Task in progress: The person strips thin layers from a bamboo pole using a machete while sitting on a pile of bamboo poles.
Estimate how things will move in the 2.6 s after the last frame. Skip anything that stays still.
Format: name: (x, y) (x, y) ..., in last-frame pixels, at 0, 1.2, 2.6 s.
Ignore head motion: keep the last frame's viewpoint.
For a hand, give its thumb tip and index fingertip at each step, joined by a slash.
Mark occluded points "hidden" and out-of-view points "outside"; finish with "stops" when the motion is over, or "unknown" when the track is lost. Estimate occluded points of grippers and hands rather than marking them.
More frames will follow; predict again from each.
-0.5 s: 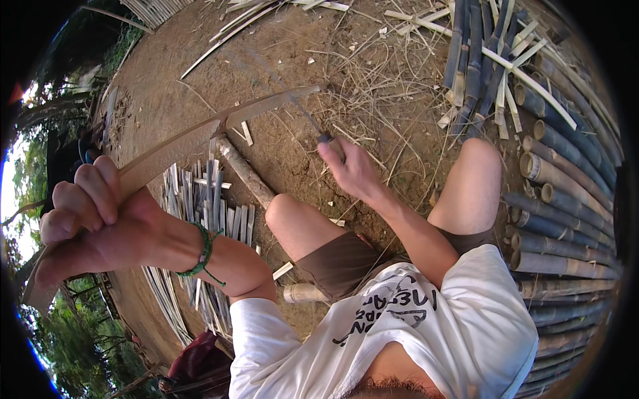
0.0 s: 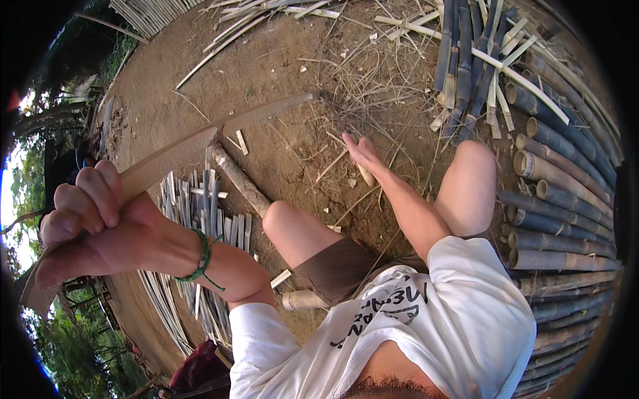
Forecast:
long flat bamboo strip: (182, 152) (158, 170) (164, 161)
machete with wooden handle: (341, 132) (213, 155) (332, 113)
left hand: (54, 298)/(78, 229) (40, 260)/(72, 230) (49, 248)/(84, 233)
right hand: (345, 135)/(355, 154) (260, 210)/(282, 196) (332, 121)/(342, 139)

